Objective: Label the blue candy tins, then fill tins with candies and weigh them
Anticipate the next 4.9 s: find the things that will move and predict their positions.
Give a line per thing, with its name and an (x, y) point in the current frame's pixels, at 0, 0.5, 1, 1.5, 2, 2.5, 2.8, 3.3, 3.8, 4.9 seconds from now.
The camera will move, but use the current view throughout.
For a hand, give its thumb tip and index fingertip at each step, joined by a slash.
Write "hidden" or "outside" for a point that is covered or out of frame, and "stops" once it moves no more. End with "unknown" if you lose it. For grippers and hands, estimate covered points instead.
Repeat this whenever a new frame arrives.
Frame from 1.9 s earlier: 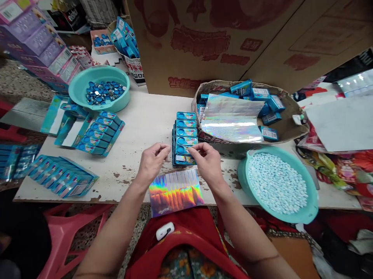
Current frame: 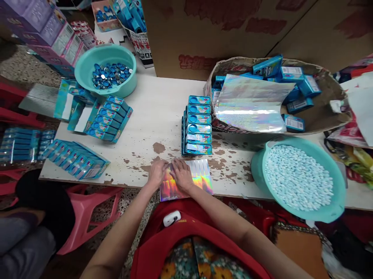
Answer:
holographic label strip: hidden (179, 172) (194, 126) (199, 127) (199, 127) (199, 127) (199, 127) hidden hidden hidden
holographic label strip: hidden hidden hidden hidden hidden (181, 174) (195, 136) (197, 119) (199, 118) hidden
left hand: (167, 165)/(169, 164) (171, 166)/(172, 159) (187, 124)/(189, 118) (173, 146)/(170, 143) (164, 164)/(165, 166) (173, 167)/(174, 161) (189, 139)/(188, 135) (187, 122)/(186, 121) (161, 169)/(160, 168) (187, 124)/(189, 120)
right hand: (172, 173)/(171, 162) (184, 173)/(184, 176) (203, 126)/(204, 127) (220, 135)/(220, 134) (169, 175)/(170, 163) (189, 174)/(190, 178) (203, 137)/(203, 137) (204, 113)/(211, 113) (184, 175)/(184, 169) (201, 121)/(201, 126)

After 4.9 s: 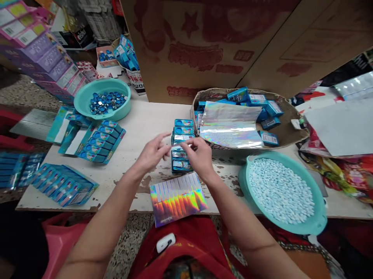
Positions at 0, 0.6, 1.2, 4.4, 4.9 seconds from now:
holographic sticker sheet: (178, 198) (178, 198) (179, 197) (174, 197) (173, 224)
holographic label strip: (177, 146) (183, 130) (184, 130) hidden hidden
left hand: (171, 147)/(173, 143) (170, 144)/(167, 143) (150, 188)/(151, 187) (154, 201)/(150, 207) (143, 216)/(144, 205)
right hand: (183, 144)/(183, 147) (194, 129)/(196, 128) (156, 193)/(153, 185) (193, 194)/(198, 192) (206, 210)/(210, 203)

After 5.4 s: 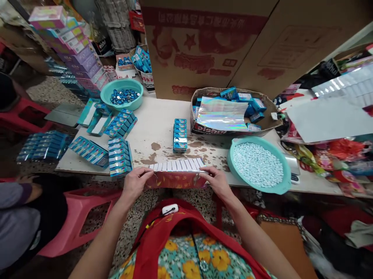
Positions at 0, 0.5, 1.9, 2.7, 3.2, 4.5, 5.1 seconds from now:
holographic sticker sheet: (176, 174) (193, 189) (170, 163) stops
holographic label strip: hidden hidden hidden hidden (188, 158) (179, 144) (181, 143)
left hand: (150, 171)/(151, 172) (195, 180)/(193, 179) (160, 150)/(159, 149) (184, 152)/(181, 157) (183, 154)/(182, 156) (171, 146)/(172, 144) (183, 154)/(181, 159)
right hand: (200, 172)/(200, 169) (211, 182)/(211, 174) (188, 156)/(187, 158) (189, 161)/(185, 153) (191, 156)/(190, 158) (183, 141)/(188, 140) (190, 153)/(189, 151)

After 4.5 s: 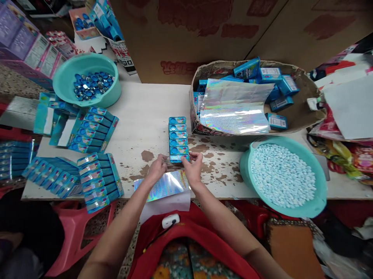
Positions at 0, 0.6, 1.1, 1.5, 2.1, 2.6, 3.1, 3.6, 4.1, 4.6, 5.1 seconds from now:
holographic sticker sheet: (164, 188) (165, 184) (163, 182) (161, 185) (161, 185) (165, 182) (164, 179) (165, 182) (165, 182) (164, 179) (165, 182)
holographic label strip: hidden hidden (183, 181) (180, 165) (176, 149) (179, 149) (179, 149) hidden hidden hidden hidden
holographic label strip: hidden hidden hidden hidden hidden hidden (184, 184) (173, 147) (178, 139) stops
left hand: (165, 161)/(168, 157) (183, 174)/(181, 178) (179, 168)/(178, 170) (178, 168)/(179, 167) (168, 151)/(169, 147) (177, 174)/(176, 177) (171, 165)/(170, 167) (169, 148)/(169, 144) (167, 147)/(166, 151) (175, 167)/(171, 173) (178, 165)/(178, 160)
right hand: (182, 156)/(189, 153) (192, 173)/(192, 167) (186, 184)/(185, 185) (185, 163)/(184, 165) (181, 147)/(187, 149) (185, 173)/(185, 166) (187, 184)/(187, 186) (180, 145)/(180, 146) (191, 138)/(193, 136) (180, 180)/(177, 170) (188, 163)/(191, 165)

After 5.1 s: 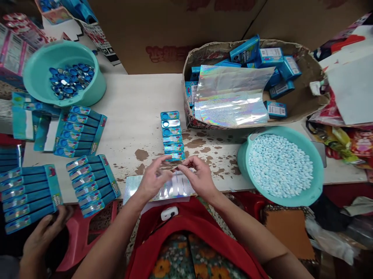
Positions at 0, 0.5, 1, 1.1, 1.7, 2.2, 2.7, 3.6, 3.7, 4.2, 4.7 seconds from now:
holographic sticker sheet: (160, 188) (160, 188) (160, 188) (159, 184) (160, 179) (159, 181) (160, 182) (162, 180) (162, 177) (157, 181) (157, 181)
holographic label strip: (175, 169) (168, 128) (171, 131) (171, 131) (171, 131) (171, 131) (171, 131) (171, 131) (171, 131) hidden hidden
holographic label strip: hidden hidden hidden hidden hidden hidden hidden hidden (170, 182) (164, 160) (163, 122)
left hand: (171, 169)/(172, 162) (159, 131)/(161, 128) (161, 158)/(158, 158) (164, 173)/(163, 172) (162, 167)/(162, 170) (162, 168)/(161, 173) (163, 172)/(161, 177) (165, 167)/(165, 170) (164, 165)/(164, 167) (165, 158)/(167, 160) (158, 121)/(160, 119)
right hand: (181, 166)/(184, 168) (172, 129)/(172, 131) (182, 137)/(184, 134) (179, 161)/(178, 157) (174, 182)/(172, 182) (168, 190)/(166, 185) (168, 184)/(167, 174) (171, 182)/(171, 182) (174, 181)/(175, 182) (171, 156)/(174, 158) (170, 120)/(170, 122)

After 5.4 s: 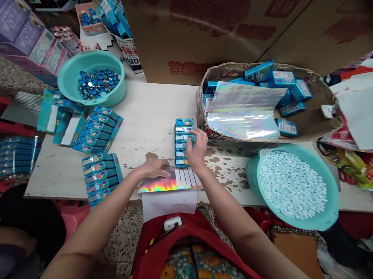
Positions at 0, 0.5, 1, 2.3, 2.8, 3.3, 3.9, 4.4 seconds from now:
tray of blue candy tins: (184, 143) (184, 143) (184, 143) (185, 145) (142, 158) (71, 180) stops
tray of blue candy tins: (98, 130) (98, 130) (98, 130) (98, 130) (98, 130) (98, 130) (123, 127) (179, 134)
left hand: (170, 170)/(168, 167) (170, 173)/(169, 176) (171, 164)/(172, 159) (175, 127)/(172, 126) unknown
right hand: (192, 140)/(190, 134) (175, 187)/(172, 176) (185, 172)/(188, 175) (190, 128)/(183, 130) unknown

